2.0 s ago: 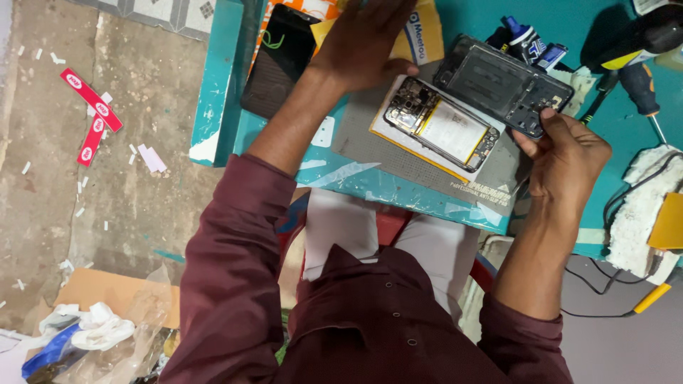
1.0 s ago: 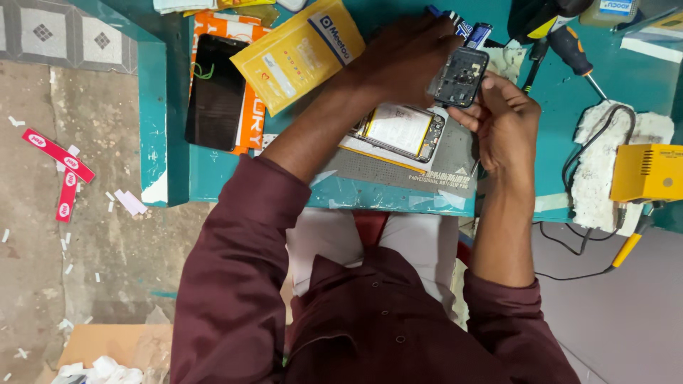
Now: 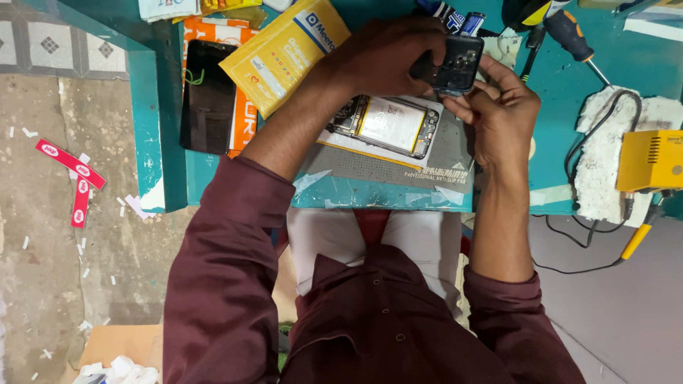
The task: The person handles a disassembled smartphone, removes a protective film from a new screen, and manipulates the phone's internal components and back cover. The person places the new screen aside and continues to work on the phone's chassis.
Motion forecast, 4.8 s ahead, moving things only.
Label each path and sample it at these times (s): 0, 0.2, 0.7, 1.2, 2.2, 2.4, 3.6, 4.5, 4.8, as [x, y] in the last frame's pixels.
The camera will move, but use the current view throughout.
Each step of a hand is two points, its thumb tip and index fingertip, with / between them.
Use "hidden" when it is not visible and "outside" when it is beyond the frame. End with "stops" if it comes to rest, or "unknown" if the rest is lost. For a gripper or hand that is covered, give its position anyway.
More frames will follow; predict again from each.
black phone midframe with silver panel: [440, 62] [441, 62] [425, 53] [418, 54] [486, 63] [461, 77] [449, 126] [428, 145] [430, 148]
left hand: [422, 87]/[428, 58] [421, 85]/[428, 55] [422, 84]/[430, 57] [419, 92]/[430, 62] [448, 100]/[464, 61] [420, 120]/[347, 37] [418, 166]/[410, 81] [396, 164]/[396, 142] [402, 171]/[404, 154]
right hand: [469, 90]/[474, 54] [467, 88]/[474, 55] [464, 92]/[467, 57] [459, 93]/[461, 59] [522, 80]/[526, 51] [533, 105]/[530, 76] [508, 162]/[530, 145] [481, 176]/[488, 174] [424, 218]/[454, 151]

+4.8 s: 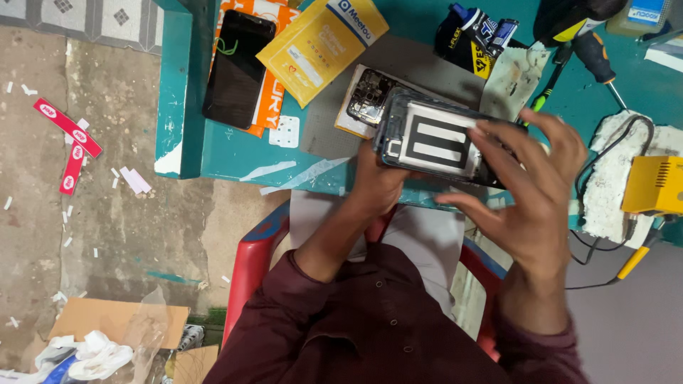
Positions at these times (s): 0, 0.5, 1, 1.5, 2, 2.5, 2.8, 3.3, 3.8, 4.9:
black phone midframe with silver panel: [448, 141] [435, 145] [433, 139] [441, 169] [496, 164] [504, 160] [506, 160] [501, 167] [481, 170] [449, 167]
gray phone back cover: [411, 96] [392, 117] [404, 100] [424, 125] [408, 54] [421, 38] [429, 45] [433, 52] [437, 59] [437, 59]
left hand: [419, 161]/[423, 144] [412, 162]/[417, 148] [407, 152]/[410, 135] [393, 155]/[404, 143] [387, 52]/[381, 55] [408, 24]/[395, 17] [405, 23]/[400, 1] [413, 27]/[400, 17] [410, 209]/[431, 127] [393, 204]/[393, 126]
right hand: [440, 203]/[480, 137] [418, 183]/[430, 103] [418, 182]/[402, 156] [423, 199]/[409, 180] [462, 188]/[456, 172] [475, 185]/[467, 167] [478, 186]/[471, 167] [474, 186]/[465, 172] [456, 191]/[444, 175] [462, 240]/[484, 175]

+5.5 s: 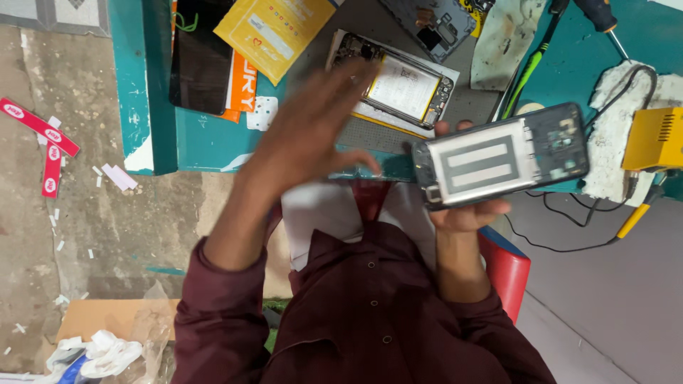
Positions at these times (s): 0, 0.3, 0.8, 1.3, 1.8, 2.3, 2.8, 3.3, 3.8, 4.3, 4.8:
black phone midframe with silver panel: [499, 156] [532, 151] [548, 142] [543, 130] [522, 120] [527, 124] [526, 133] [531, 142] [531, 152] stops
open phone chassis with battery on white sheet: [395, 83] [394, 84] [386, 100] [382, 100] stops
left hand: [379, 173]/[376, 65] [343, 116]/[356, 34] [348, 138]/[339, 52] [344, 137]/[340, 47] [340, 140]/[341, 53] [348, 142]/[341, 54] [352, 139]/[336, 57] [355, 141]/[338, 63] [349, 148]/[337, 66] [348, 140]/[336, 68] [345, 137]/[331, 60]
right hand: [505, 209]/[489, 128] [560, 200]/[517, 133] [574, 196]/[526, 132] [574, 170]/[532, 119] [558, 156]/[519, 114] [565, 164]/[527, 122] [571, 162]/[516, 121] [576, 160]/[523, 128] [567, 173]/[526, 136] [562, 171]/[525, 137] [568, 178]/[524, 138]

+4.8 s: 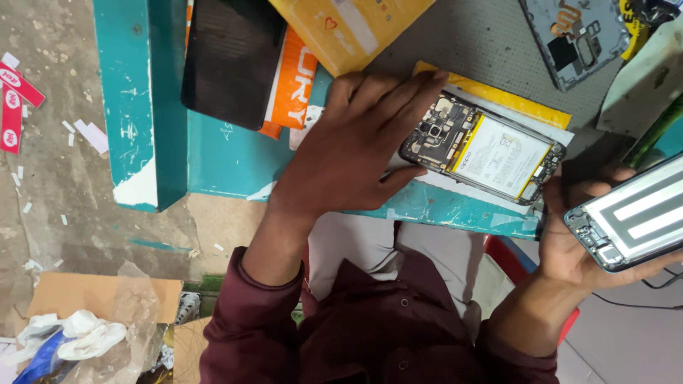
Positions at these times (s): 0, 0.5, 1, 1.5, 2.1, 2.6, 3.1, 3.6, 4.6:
black phone midframe with silver panel: [640, 213] [663, 189] outside outside outside outside [668, 176] [534, 144] [562, 102]
small black speaker module: hidden hidden [578, 233] [567, 219] stops
left hand: [424, 176]/[439, 77] [419, 172]/[442, 74] [423, 172]/[447, 70] [416, 172]/[444, 74] [414, 170]/[439, 72] [416, 175]/[439, 79] [479, 229]/[504, 149] [500, 209]/[502, 200] [547, 163]/[548, 143]
right hand: outside/[640, 191] outside/[646, 184] outside/[642, 179] [642, 211]/outside [640, 191]/outside outside outside/[619, 177] [599, 202]/[533, 168] [571, 205]/[565, 191]

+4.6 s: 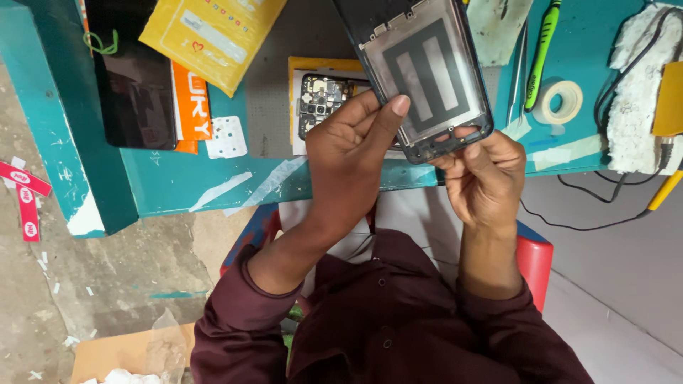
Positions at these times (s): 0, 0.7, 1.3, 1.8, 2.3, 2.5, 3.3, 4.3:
black phone midframe with silver panel: [411, 53] [330, 46] [318, 125] [368, 182] [400, 90] [399, 93] [414, 100] [575, 82]
left hand: [401, 107]/[409, 92] [331, 81]/[344, 76] [350, 127]/[389, 128] [393, 149]/[455, 137] [381, 168]/[393, 132] [381, 154]/[402, 145] [377, 156]/[395, 119] [368, 192]/[381, 173]
right hand: [472, 142]/[462, 131] [503, 86]/[508, 84] [473, 189]/[488, 131] [475, 198]/[454, 154] [469, 172]/[481, 134] [465, 171]/[476, 128] [474, 163]/[470, 134] [596, 154]/[591, 123]

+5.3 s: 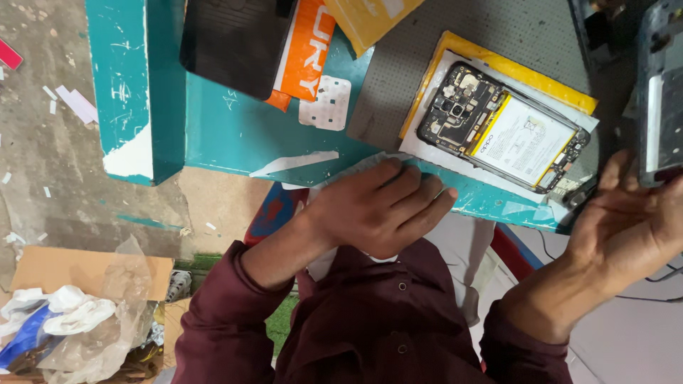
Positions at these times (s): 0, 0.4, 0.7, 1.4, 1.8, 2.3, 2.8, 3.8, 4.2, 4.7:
black phone midframe with silver panel: [664, 96] [664, 96] [607, 99] [649, 82] [633, 0] outside outside hidden hidden hidden
gray phone back cover: [608, 30] [608, 30] [608, 30] [608, 30] [608, 30] [608, 30] [608, 30] outside outside outside
left hand: [430, 207]/[448, 187] [431, 210]/[446, 186] [412, 175]/[433, 166] [408, 140]/[409, 99] [458, 21]/outside outside outside outside outside outside
right hand: [676, 185]/[659, 189] outside/[669, 179] [647, 186]/[634, 191] [679, 158]/[666, 144] outside outside [573, 56]/outside [675, 46]/outside [673, 69]/outside [638, 109]/outside

